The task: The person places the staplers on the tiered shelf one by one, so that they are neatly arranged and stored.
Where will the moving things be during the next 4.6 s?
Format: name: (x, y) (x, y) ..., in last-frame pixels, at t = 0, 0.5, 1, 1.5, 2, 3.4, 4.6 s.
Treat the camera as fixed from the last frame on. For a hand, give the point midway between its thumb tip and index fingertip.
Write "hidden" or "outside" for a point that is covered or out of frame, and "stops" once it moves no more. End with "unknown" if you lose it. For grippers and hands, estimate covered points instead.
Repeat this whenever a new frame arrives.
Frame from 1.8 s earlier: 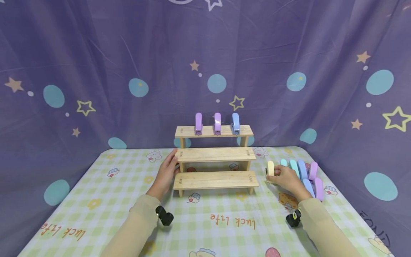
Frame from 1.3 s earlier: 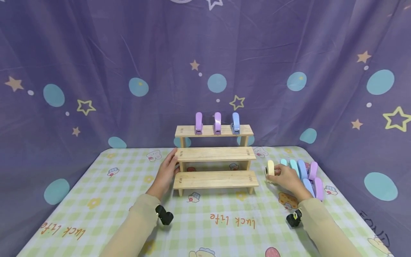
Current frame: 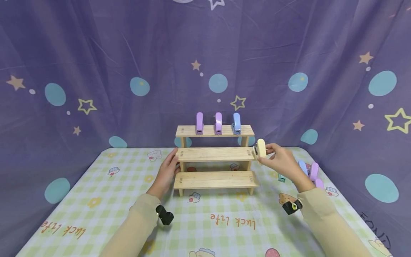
pale yellow stapler: (260, 149) (241, 147) (215, 148) (197, 146) (190, 146) stops
right hand: (256, 153) (237, 151) (212, 152) (192, 151) (184, 150) (184, 147) (211, 151)

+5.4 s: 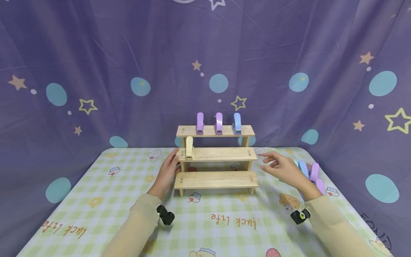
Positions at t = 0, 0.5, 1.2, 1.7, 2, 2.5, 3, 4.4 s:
light blue stapler: (308, 194) (308, 194) (308, 194) (306, 194) (305, 194) (303, 193) (301, 192) (267, 160)
right hand: (257, 161) (289, 168) (303, 183) (303, 191) (301, 194) (299, 200) (299, 197) (263, 166)

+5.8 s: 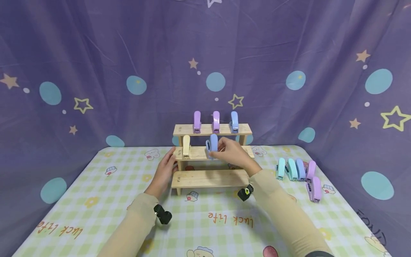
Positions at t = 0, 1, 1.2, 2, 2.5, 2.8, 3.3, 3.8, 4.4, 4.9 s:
light blue stapler: (213, 146) (204, 146) stops
right hand: (209, 153) (200, 151) (199, 151) (199, 151) (200, 148) (206, 148) (225, 152) (251, 154) (273, 157) (278, 163)

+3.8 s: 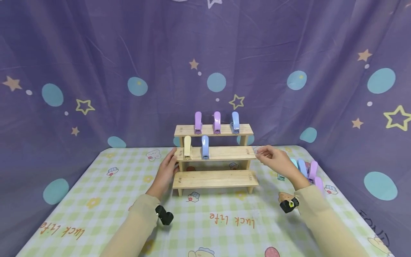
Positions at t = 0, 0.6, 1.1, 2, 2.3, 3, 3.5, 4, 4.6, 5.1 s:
mint green stapler: (281, 177) (281, 177) (281, 177) (281, 169) (280, 169) (280, 169) (279, 162) (274, 153) (261, 149) (242, 147)
right hand: (252, 154) (275, 157) (279, 163) (276, 175) (276, 175) (275, 174) (275, 166) (270, 157) (258, 153) (239, 153)

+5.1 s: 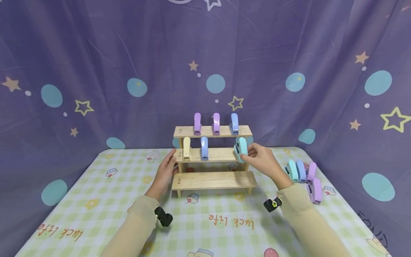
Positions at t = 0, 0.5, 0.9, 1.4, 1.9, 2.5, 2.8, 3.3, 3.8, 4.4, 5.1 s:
mint green stapler: (241, 148) (229, 148) (224, 146) stops
right hand: (238, 154) (225, 153) (220, 152) (219, 152) (218, 151) (221, 150) (227, 151) (251, 157) (285, 160) (309, 172) (312, 187)

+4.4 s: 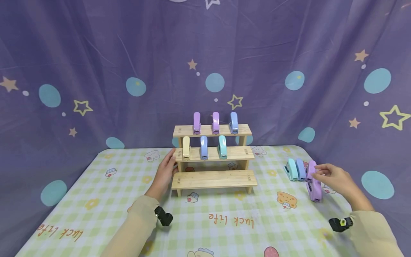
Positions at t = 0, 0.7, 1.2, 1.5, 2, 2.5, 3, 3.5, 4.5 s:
lilac stapler: (315, 191) (314, 188) (314, 189) (314, 189) (314, 189) (311, 183) (303, 171) (283, 160) (249, 147)
right hand: (309, 171) (311, 186) (310, 192) (310, 192) (310, 192) (306, 186) (297, 175) (279, 164) (245, 152)

